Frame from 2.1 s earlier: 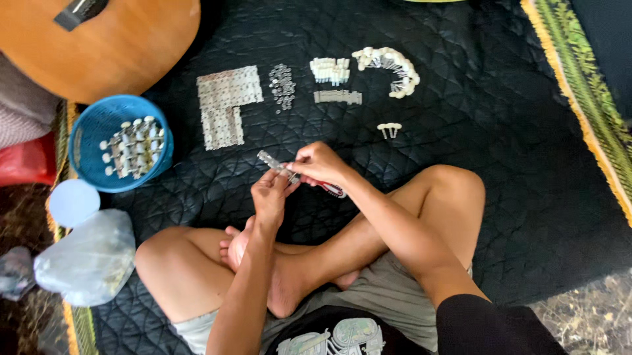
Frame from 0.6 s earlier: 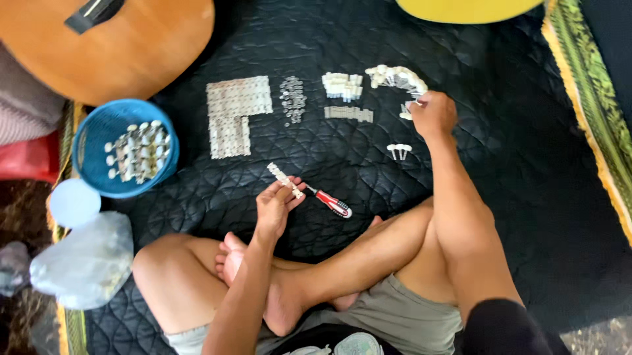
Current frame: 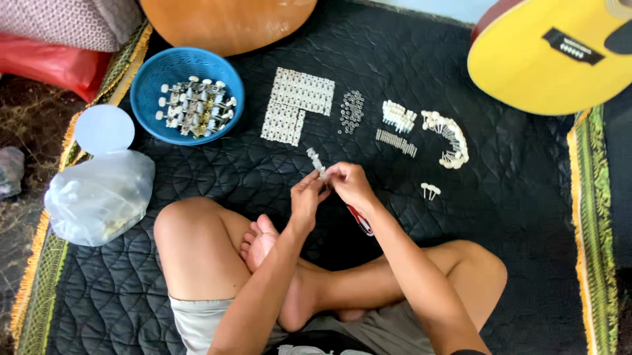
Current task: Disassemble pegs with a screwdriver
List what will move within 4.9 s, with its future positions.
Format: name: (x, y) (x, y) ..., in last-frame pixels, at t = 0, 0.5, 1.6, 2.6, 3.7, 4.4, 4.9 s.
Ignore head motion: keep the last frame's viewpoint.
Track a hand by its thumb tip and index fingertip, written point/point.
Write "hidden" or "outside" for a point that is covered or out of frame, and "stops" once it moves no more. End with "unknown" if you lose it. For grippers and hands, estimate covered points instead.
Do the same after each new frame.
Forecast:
bare metal tuner plate: (318, 165) (313, 128) (302, 132) hidden hidden (305, 123) (305, 123)
flag-patterned screwdriver: (360, 220) (360, 220) (360, 220) (360, 220) (360, 220) (358, 211) (356, 204)
three-peg guitar tuner assembly: hidden hidden hidden (207, 100) (215, 93) (329, 173) (330, 181)
left hand: (323, 178)/(323, 169) (310, 173)/(314, 167) (312, 178)/(319, 176) (309, 176)/(320, 174) (309, 173)/(313, 171) (328, 172)/(320, 152) (328, 173)/(328, 157)
right hand: (328, 178)/(322, 171) (313, 138)/(314, 134) (294, 145)/(305, 126) (214, 101)/(210, 97) (232, 103)/(235, 102) (336, 193)/(337, 184) (353, 222)/(363, 206)

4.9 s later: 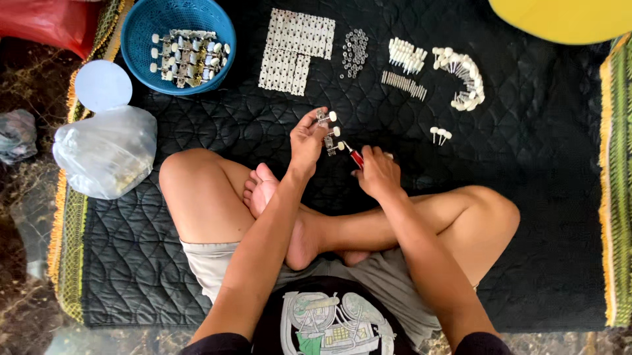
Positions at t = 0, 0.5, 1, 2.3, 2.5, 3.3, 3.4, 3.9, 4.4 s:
flag-patterned screwdriver: (357, 158) (365, 142) (356, 147) (358, 146) (351, 145) (378, 177) (392, 187) (414, 232) (431, 222)
three-peg guitar tuner assembly: (328, 133) (331, 132) (330, 131) (329, 132) (327, 134) (351, 152) (363, 158) (379, 184) (380, 176)
left hand: (325, 125)/(324, 108) (330, 128)/(330, 110) (331, 132)/(334, 115) (331, 137)/(335, 122) (332, 138)/(334, 122) (353, 154)/(358, 135) (364, 159)/(369, 139) (375, 192)/(386, 167) (379, 179)/(387, 160)
right hand: (354, 175)/(365, 158) (364, 150)/(369, 135) (351, 150)/(357, 141) (355, 150)/(359, 143) (357, 147)/(360, 143) (378, 183)/(377, 172) (400, 190)/(399, 182) (413, 248)/(419, 227) (426, 233)/(437, 208)

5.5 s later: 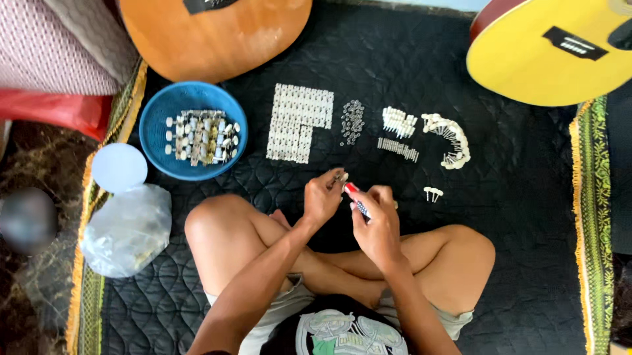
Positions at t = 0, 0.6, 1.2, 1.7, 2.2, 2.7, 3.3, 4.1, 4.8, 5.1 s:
right hand: (354, 202)/(354, 193) (357, 194)/(361, 189) (351, 192)/(360, 186) (348, 195)/(353, 184) (348, 190)/(355, 183) (350, 190)/(355, 181) (358, 192)/(361, 189) (359, 192)/(363, 185) (359, 200)/(360, 190) (360, 200)/(361, 191)

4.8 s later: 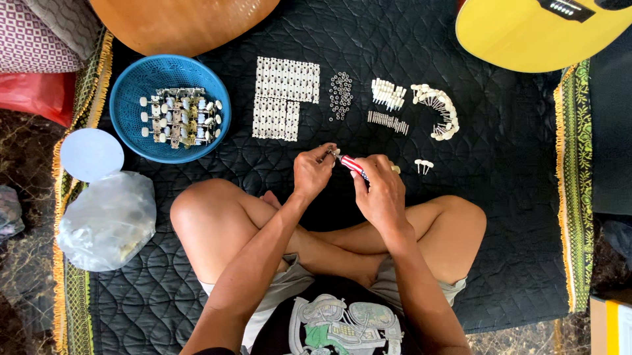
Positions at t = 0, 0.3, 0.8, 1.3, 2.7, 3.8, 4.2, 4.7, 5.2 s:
flag-patterned screwdriver: (353, 166) (354, 167) (345, 192) hidden (349, 196) stops
three-peg guitar tuner assembly: (331, 155) (331, 156) (327, 168) (334, 173) (327, 153) (346, 171) (344, 166) (341, 168) (341, 180)
small metal gear: hidden hidden hidden (336, 164) (332, 117) hidden hidden hidden hidden
left hand: (331, 153)/(333, 142) (332, 153)/(333, 143) (331, 156)/(330, 149) (334, 164)/(337, 158) (333, 155)/(334, 148) (345, 173)/(352, 164) (343, 167)/(350, 157) (350, 166)/(347, 151) (353, 178)/(350, 167)
right hand: (353, 173)/(354, 162) (354, 172)/(355, 162) (345, 192)/(347, 188) (335, 165)/(332, 160) (332, 117)/(334, 119) (396, 124)/(398, 120) (395, 118)/(398, 115) (356, 169)/(356, 160) (349, 168)/(349, 161)

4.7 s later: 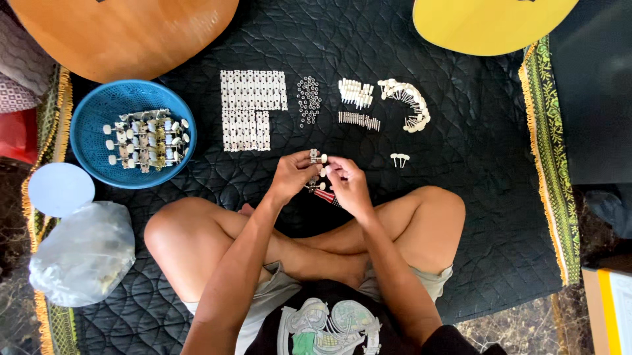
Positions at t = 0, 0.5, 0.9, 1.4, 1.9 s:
three-peg guitar tuner assembly: (315, 170) (315, 182) (317, 188) (309, 177) (311, 178)
white-knobbed tuning peg: (323, 158) (323, 169) (334, 164) (406, 130) (408, 129)
left hand: (323, 167)/(319, 153) (326, 179)/(323, 168) (329, 182)/(326, 174) (317, 169)/(315, 166) (320, 170)/(318, 167)
right hand: (329, 169)/(328, 161) (321, 169)/(320, 163) (343, 165)/(338, 160) (402, 133)/(405, 130) (404, 130)/(407, 130)

